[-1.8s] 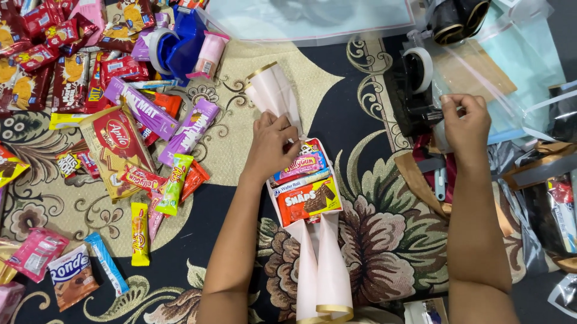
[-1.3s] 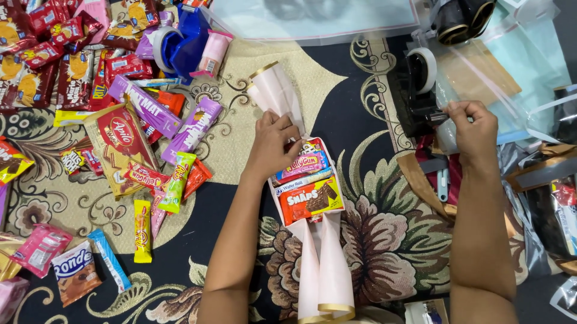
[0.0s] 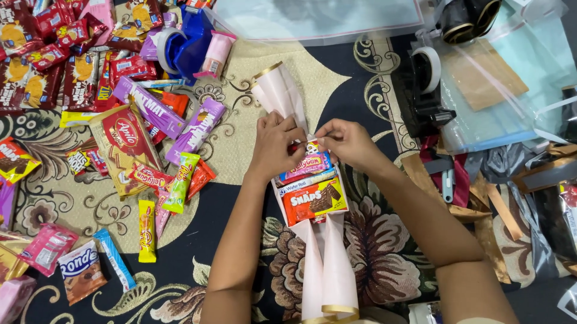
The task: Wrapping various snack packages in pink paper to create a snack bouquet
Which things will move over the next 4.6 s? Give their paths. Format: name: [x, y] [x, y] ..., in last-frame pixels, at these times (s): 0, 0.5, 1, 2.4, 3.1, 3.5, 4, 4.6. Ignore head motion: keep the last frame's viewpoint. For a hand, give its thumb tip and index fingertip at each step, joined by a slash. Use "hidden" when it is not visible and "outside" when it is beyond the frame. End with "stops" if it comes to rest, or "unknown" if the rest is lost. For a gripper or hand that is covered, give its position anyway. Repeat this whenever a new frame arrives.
left hand: [305, 151]/[301, 145] [304, 150]/[300, 144] [305, 149]/[300, 145] [295, 131]/[303, 130] [280, 146]/[276, 146] [289, 144]/[280, 144] [290, 133]/[281, 132] [295, 136]/[285, 118]
right hand: [322, 142]/[319, 137] [318, 143]/[313, 141] [313, 139]/[311, 138] [315, 138]/[312, 133] [312, 142]/[312, 139] [311, 140]/[312, 130] [314, 130]/[316, 130] [308, 138]/[314, 136]

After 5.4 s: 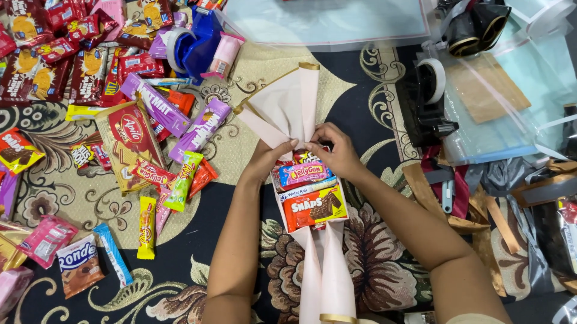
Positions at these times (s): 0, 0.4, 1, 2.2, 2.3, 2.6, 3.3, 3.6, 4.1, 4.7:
snack box wrapped in pink paper: [309, 189] [308, 189] [308, 191] [309, 196] [309, 197] [308, 197] [308, 198] [309, 199] [311, 203] [307, 203]
left hand: [302, 145]/[288, 128] [306, 144]/[297, 132] [296, 155]/[293, 139] [283, 123]/[283, 126] [283, 119]/[282, 124] [297, 136]/[289, 124] [290, 128]/[295, 128] [301, 153]/[307, 144] [301, 166]/[305, 142] [290, 161]/[300, 149]
right hand: [309, 146]/[313, 140] [305, 150]/[312, 136] [307, 150]/[313, 143] [305, 160]/[301, 142] [304, 162]/[300, 144] [303, 161]/[300, 141] [308, 160]/[298, 151] [308, 158]/[299, 154] [302, 160]/[294, 150] [292, 162]/[296, 139]

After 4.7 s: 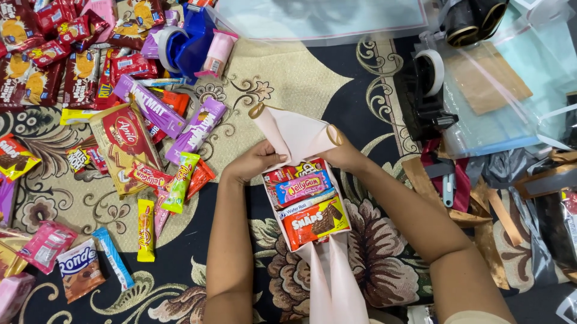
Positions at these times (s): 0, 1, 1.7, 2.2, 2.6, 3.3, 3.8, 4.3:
snack box wrapped in pink paper: [307, 202] [309, 204] [309, 208] [310, 211] [309, 206] [286, 136] [291, 146] [295, 147]
left hand: [288, 159]/[298, 146] [291, 163]/[293, 142] [289, 168]/[292, 147] [291, 172]/[292, 145] [293, 164]/[292, 140] [246, 124]/[235, 114] [255, 152]/[233, 145] [258, 155]/[238, 150]
right hand: [290, 160]/[293, 137] [300, 161]/[301, 156] [301, 163]/[303, 155] [300, 177]/[306, 165] [302, 167]/[305, 158] [341, 144]/[341, 137] [352, 157]/[350, 160] [350, 155]/[350, 149]

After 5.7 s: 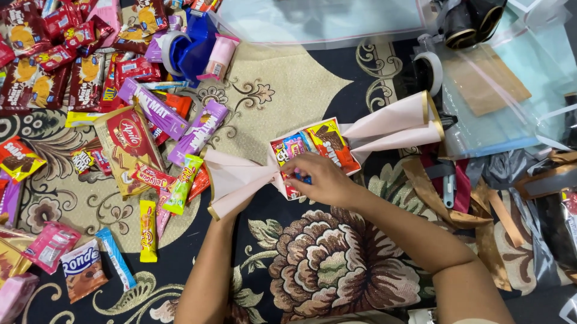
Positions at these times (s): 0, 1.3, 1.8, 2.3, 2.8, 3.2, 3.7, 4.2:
snack box wrapped in pink paper: [315, 157] [281, 143] [288, 142] [288, 139] [288, 138] [290, 138] [290, 138] [292, 143]
left hand: [246, 183]/[234, 172] [253, 179]/[246, 165] [247, 188]/[242, 174] [246, 191]/[242, 177] [231, 204]/[228, 190] [229, 212]/[227, 197] [229, 211]/[230, 198] [243, 191]/[244, 177]
right hand: [288, 182]/[284, 172] [439, 101]/[441, 114] [456, 121]/[453, 133] [422, 144]/[413, 142] [257, 165]/[253, 152] [256, 164]/[250, 150] [274, 158]/[274, 141] [278, 172]/[272, 167]

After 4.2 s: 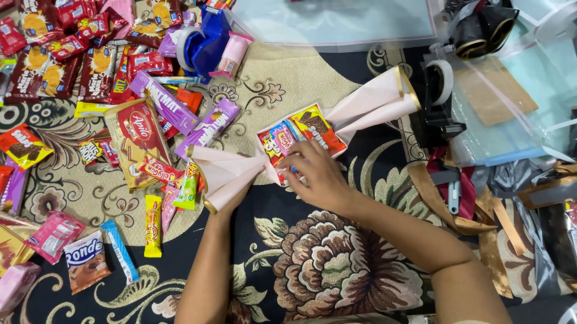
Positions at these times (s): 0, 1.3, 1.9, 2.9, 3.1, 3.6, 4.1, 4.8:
left hand: [248, 189]/[251, 175] [348, 145]/[324, 111] [355, 163]/[335, 127] [346, 152]/[340, 120] [344, 154]/[338, 123] [346, 154]/[345, 121] [373, 103]/[366, 81] [365, 80]/[369, 71]
right hand: [287, 171]/[281, 166] [352, 135]/[361, 123] [340, 128]/[355, 121] [345, 139]/[362, 119] [346, 139]/[361, 118] [355, 131]/[365, 115] [359, 135]/[367, 116] [362, 135]/[374, 116]

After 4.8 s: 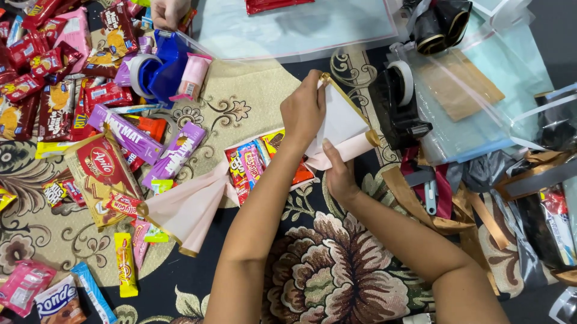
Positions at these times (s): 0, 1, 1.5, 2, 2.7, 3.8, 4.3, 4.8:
left hand: [321, 87]/[323, 78] [314, 157]/[310, 132] [314, 157]/[310, 136] [312, 147]/[314, 142] [307, 151]/[306, 148] [309, 167]/[305, 143] stops
right hand: [324, 143]/[336, 122] [323, 145]/[327, 127] [306, 159]/[312, 137] [309, 155]/[313, 144] [303, 150]/[317, 126] [325, 159]/[317, 138] [322, 176]/[316, 135] [349, 143]/[347, 113]

